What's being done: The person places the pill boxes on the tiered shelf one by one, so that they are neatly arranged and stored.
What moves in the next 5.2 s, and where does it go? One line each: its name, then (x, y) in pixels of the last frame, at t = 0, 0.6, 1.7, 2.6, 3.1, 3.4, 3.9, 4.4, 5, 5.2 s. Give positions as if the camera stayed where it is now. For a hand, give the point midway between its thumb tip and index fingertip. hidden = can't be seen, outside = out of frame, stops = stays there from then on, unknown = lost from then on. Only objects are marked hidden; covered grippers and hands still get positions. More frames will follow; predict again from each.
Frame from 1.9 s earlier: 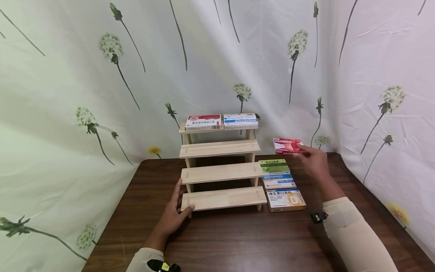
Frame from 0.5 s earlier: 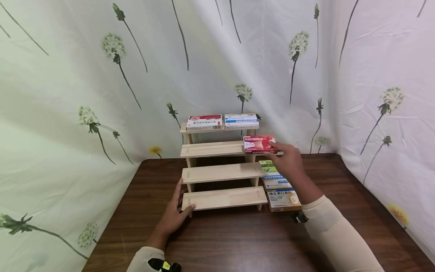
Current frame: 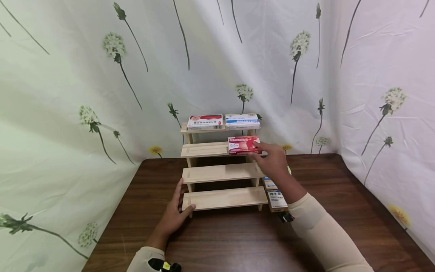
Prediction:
red pill box: (244, 145) (226, 144) (202, 146) stops
right hand: (242, 147) (223, 147) (199, 148) (198, 149) (204, 151) (210, 152) (225, 158) (241, 163) (265, 170) (271, 172)

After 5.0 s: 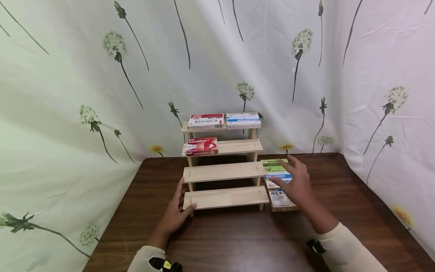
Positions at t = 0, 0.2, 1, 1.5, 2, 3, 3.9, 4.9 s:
white and orange pill box: (283, 199) (283, 199) (283, 199) (283, 199) (283, 199) (289, 195) (290, 196) (293, 192)
right hand: (266, 169) (272, 172) (287, 187) (290, 192) (290, 196) (289, 199) (291, 200) (294, 197)

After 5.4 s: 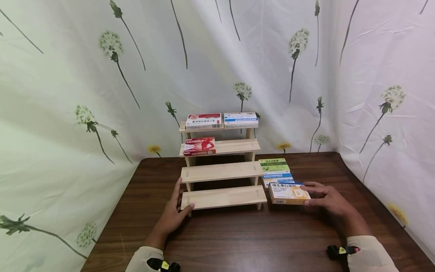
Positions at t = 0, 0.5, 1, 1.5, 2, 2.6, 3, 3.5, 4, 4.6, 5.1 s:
white and orange pill box: (290, 193) (290, 189) (292, 179) (289, 167) (282, 153) (270, 143) (256, 144) (248, 143) (243, 142) (239, 143) (239, 143)
right hand: (293, 194) (294, 190) (297, 180) (293, 167) (287, 152) (274, 143) (261, 144) (253, 143) (246, 143) (242, 143) (242, 144)

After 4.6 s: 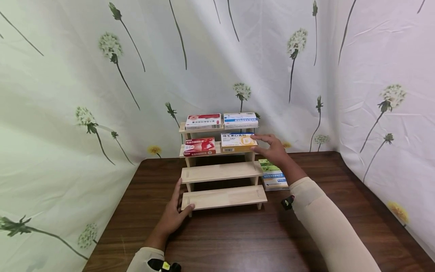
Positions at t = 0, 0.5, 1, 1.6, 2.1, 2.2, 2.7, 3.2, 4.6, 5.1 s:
right hand: (242, 143) (242, 144) (247, 143) (258, 144) (268, 148) (269, 152) (275, 162) (278, 172) (278, 181) (278, 181)

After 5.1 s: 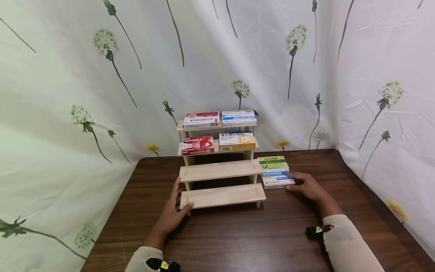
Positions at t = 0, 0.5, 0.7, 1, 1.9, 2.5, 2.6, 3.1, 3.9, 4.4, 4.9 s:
blue and white pill box: (277, 178) (277, 178) (277, 178) (277, 178) (279, 179) (281, 178) (282, 177) (286, 167) (287, 159) (284, 160) (274, 165)
right hand: (276, 179) (275, 179) (275, 180) (275, 180) (278, 179) (281, 177) (282, 176) (286, 170) (290, 162) (288, 163) (279, 168)

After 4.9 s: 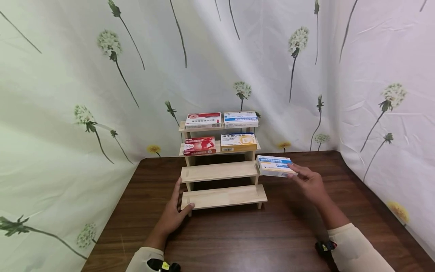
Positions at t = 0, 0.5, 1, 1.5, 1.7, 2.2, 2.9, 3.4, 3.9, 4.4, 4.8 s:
blue and white pill box: (275, 166) (261, 169) (244, 168) (229, 168) (223, 170) (210, 171) (203, 171) stops
right hand: (280, 169) (265, 172) (247, 172) (232, 171) (226, 173) (212, 174) (204, 174) (202, 174) (202, 174) (203, 176) (214, 174)

